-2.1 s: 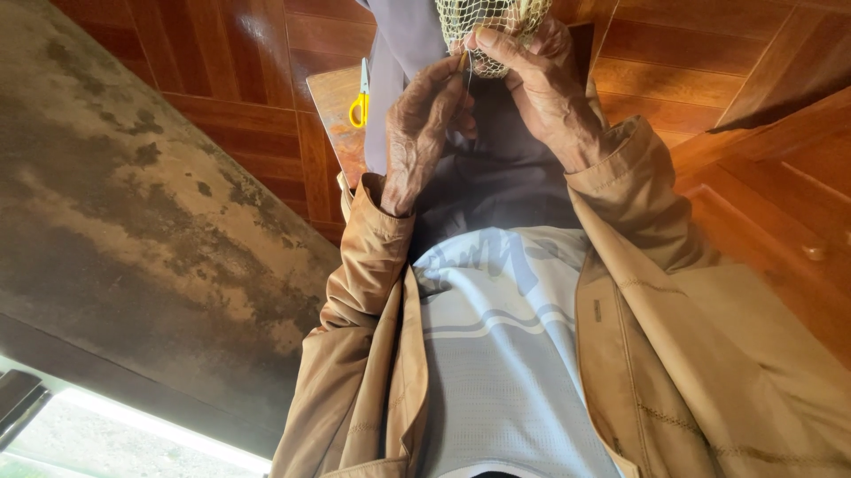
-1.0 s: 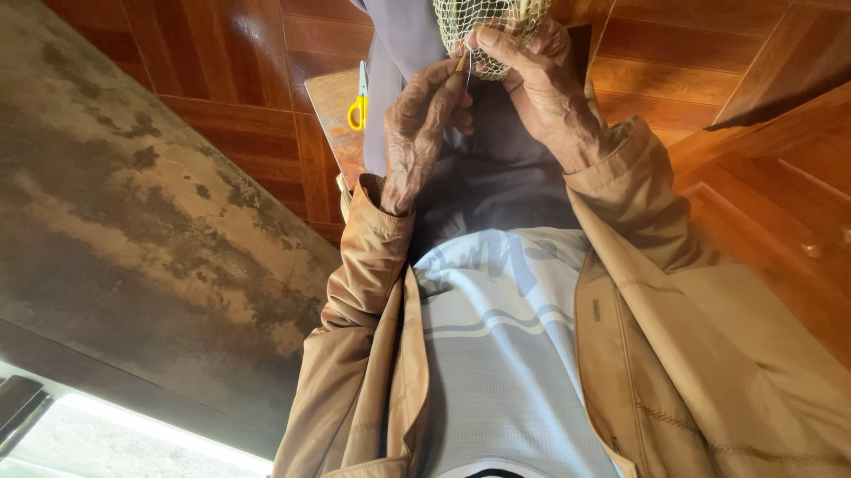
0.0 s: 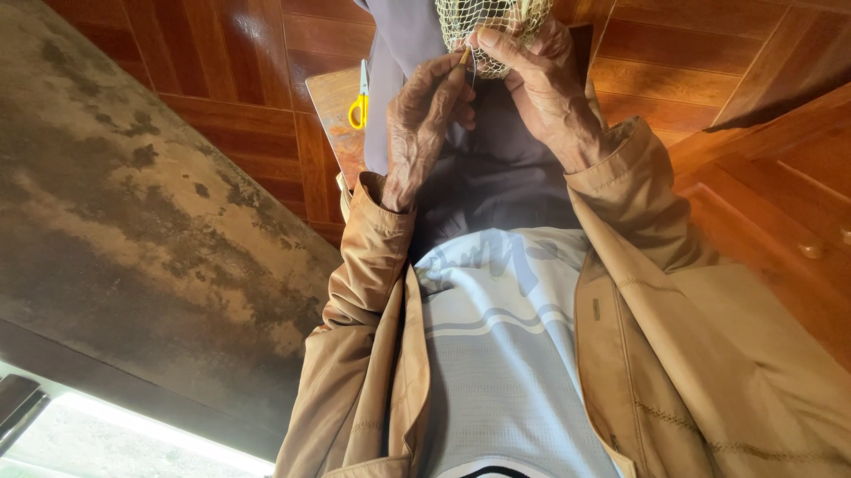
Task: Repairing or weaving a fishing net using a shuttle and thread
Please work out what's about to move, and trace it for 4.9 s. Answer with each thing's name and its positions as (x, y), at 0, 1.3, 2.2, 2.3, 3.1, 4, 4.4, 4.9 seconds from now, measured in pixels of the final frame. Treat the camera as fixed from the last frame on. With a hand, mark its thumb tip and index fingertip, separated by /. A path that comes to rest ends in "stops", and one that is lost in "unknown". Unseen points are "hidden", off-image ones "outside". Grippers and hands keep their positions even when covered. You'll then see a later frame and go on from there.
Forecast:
pale yellow mesh fishing net: (491, 24) (503, 23) (504, 23) (505, 24) (506, 28) (510, 32) stops
slim netting shuttle with thread: (461, 64) (473, 75) (474, 83) (475, 84) (475, 90) (483, 89) stops
left hand: (458, 77)/(464, 57) (470, 80)/(479, 83) (471, 94)/(482, 87) (470, 96)/(480, 87) (468, 102)/(477, 98) (475, 102)/(486, 93) stops
right hand: (482, 34)/(475, 39) (479, 54)/(502, 48) (480, 53)/(498, 36) (480, 53)/(497, 31) (476, 64)/(497, 39) (474, 70)/(484, 59) (473, 73)/(487, 68) (477, 65)/(492, 70)

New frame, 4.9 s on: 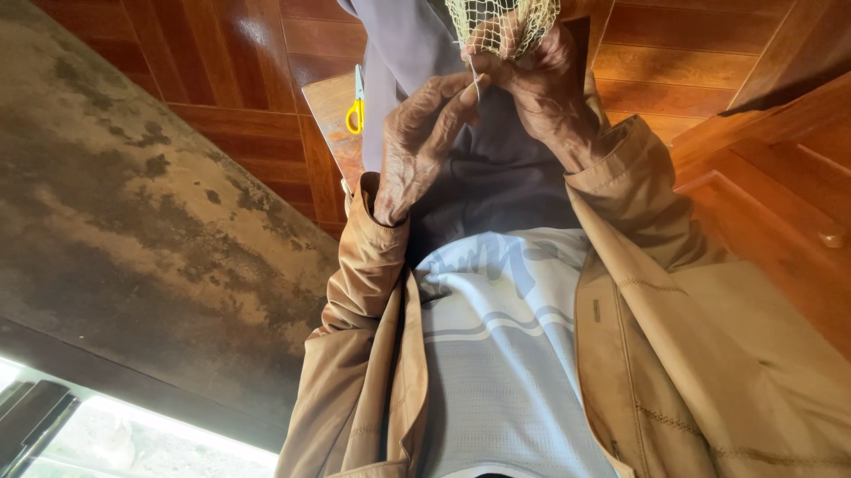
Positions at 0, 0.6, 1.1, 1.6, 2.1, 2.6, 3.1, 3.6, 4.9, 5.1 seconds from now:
slim netting shuttle with thread: (473, 85) hidden hidden (419, 96) (414, 97) (412, 94) (424, 96) (417, 123) (478, 173) (487, 173)
left hand: (471, 99)/(481, 84) (466, 105)/(465, 95) (467, 108)/(463, 103) (464, 90)/(456, 78) (456, 77)/(454, 81) (457, 73)/(459, 73) (471, 80)/(471, 74) (451, 93)/(458, 77) (510, 160)/(522, 138) (515, 159)/(521, 132)
right hand: (469, 59)/(485, 63) (469, 53)/(487, 41) (470, 51)/(479, 33) (470, 52)/(487, 36) (466, 52)/(480, 33) (463, 56)/(481, 39) (466, 54)/(481, 51) (468, 55)/(484, 38) (473, 55)/(489, 28) (475, 55)/(494, 25)

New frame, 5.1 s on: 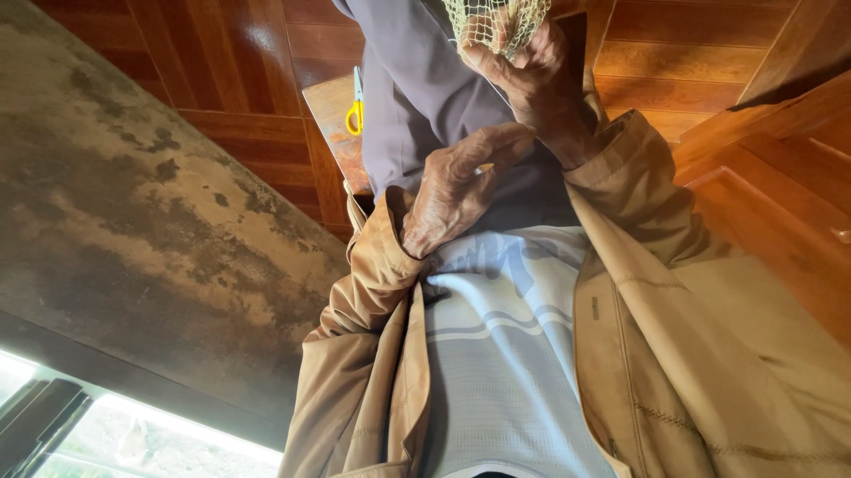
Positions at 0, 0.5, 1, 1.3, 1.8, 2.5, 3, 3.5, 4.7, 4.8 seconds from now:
pale yellow mesh fishing net: (496, 24) (491, 12) outside outside (518, 1) (524, 6) (516, 10) (511, 16) (522, 23) (522, 24)
slim netting shuttle with thread: (483, 169) (468, 163) (401, 161) (375, 175) (392, 169) (410, 165) (338, 169) (404, 186) (470, 230) (470, 233)
left hand: (511, 154)/(515, 126) (498, 157)/(508, 132) (440, 149)/(434, 135) (419, 154)/(418, 149) (428, 142)/(440, 145) (441, 167)/(426, 144) (373, 151)/(392, 146) (426, 186)/(444, 167) (477, 211)/(491, 174) (465, 206)/(490, 156)
right hand: (471, 52)/(489, 21) (466, 52)/(467, 40) (505, 23)/(528, 21) (503, 30)/(508, 31) (542, 30)/(540, 23) (541, 31)/(541, 5) (533, 23)/outside (523, 11)/outside (539, 12)/(528, 9) (536, 12)/outside

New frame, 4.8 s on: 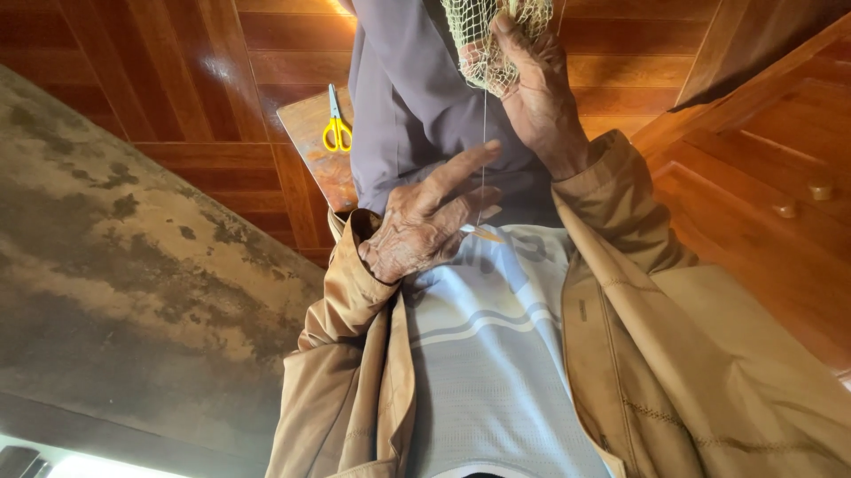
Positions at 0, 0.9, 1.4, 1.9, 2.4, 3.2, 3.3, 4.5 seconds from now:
slim netting shuttle with thread: (471, 230) (420, 192) (405, 173) (379, 158) (353, 140) (422, 92) (429, 92) (424, 104)
left hand: (465, 204)/(483, 155) (450, 187)/(445, 168) (427, 173)/(423, 153) (381, 160)/(395, 143) (352, 144)/(368, 132) (413, 102)/(418, 85) (418, 97)/(425, 80) (422, 116)/(425, 98)
right hand: (507, 24)/(506, 4) (499, 28)/(491, 12) (500, 25)/(497, 9) (497, 29)/(488, 28) (501, 27)/(488, 26) (494, 22)/(481, 28) (492, 25)/(481, 29) (507, 27)/(501, 18)

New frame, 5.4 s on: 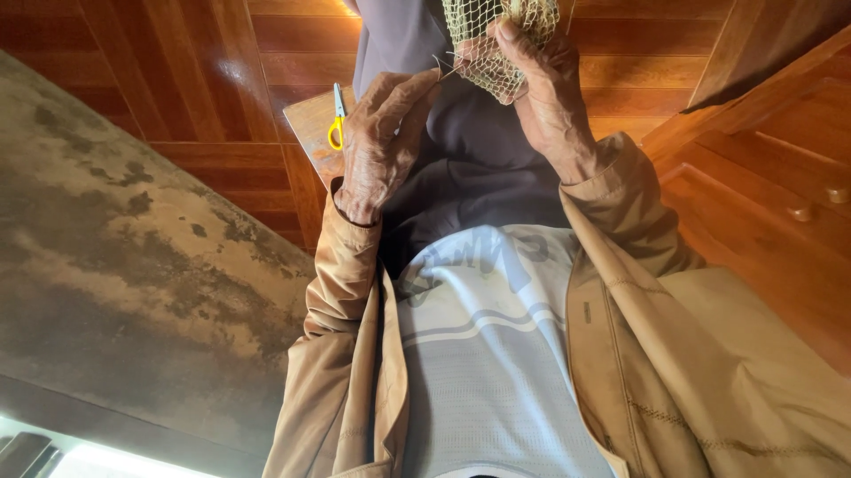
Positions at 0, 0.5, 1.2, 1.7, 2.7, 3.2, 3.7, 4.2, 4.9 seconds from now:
pale yellow mesh fishing net: (496, 39) (496, 38) (497, 38) (500, 39) (492, 12) (483, 18) (481, 34) (481, 34) (488, 26)
slim netting shuttle with thread: (437, 80) (446, 76) (448, 74) (450, 73) (492, 51) (505, 90) (481, 198) (427, 174) (360, 197)
left hand: (433, 92)/(435, 71) (441, 89)/(445, 69) (445, 87)/(448, 67) (444, 89)/(448, 69) (478, 59)/(484, 28) (518, 85)/(513, 69) (472, 205)/(492, 194) (422, 169)/(431, 160) (349, 194)/(355, 189)
right hand: (505, 30)/(499, 33) (503, 30)/(498, 27) (507, 33)/(505, 26) (510, 33)/(508, 25) (496, 48)/(491, 35) (496, 60)/(486, 37) (483, 45)/(477, 31) (498, 73)/(473, 37) (496, 40)/(496, 25)

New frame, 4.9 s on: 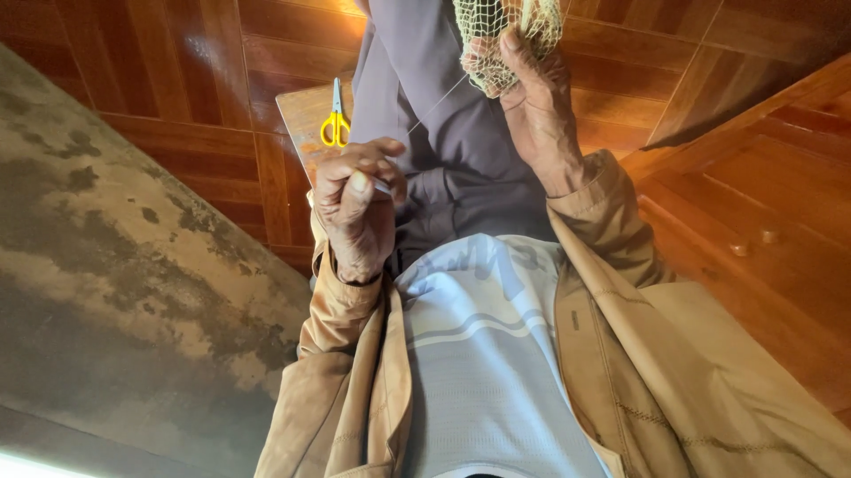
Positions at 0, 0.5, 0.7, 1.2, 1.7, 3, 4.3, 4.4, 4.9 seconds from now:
slim netting shuttle with thread: (376, 183) (368, 174) (372, 155) (452, 129) (434, 97) (457, 57) (475, 65) (475, 67) (474, 74)
left hand: (366, 180)/(372, 175) (353, 167)/(361, 160) (364, 142)/(371, 137) (449, 143)/(458, 127) (429, 110)/(433, 101) (444, 65)/(458, 49) (463, 69)/(476, 58) (463, 70)/(476, 58) (466, 66)/(476, 48)

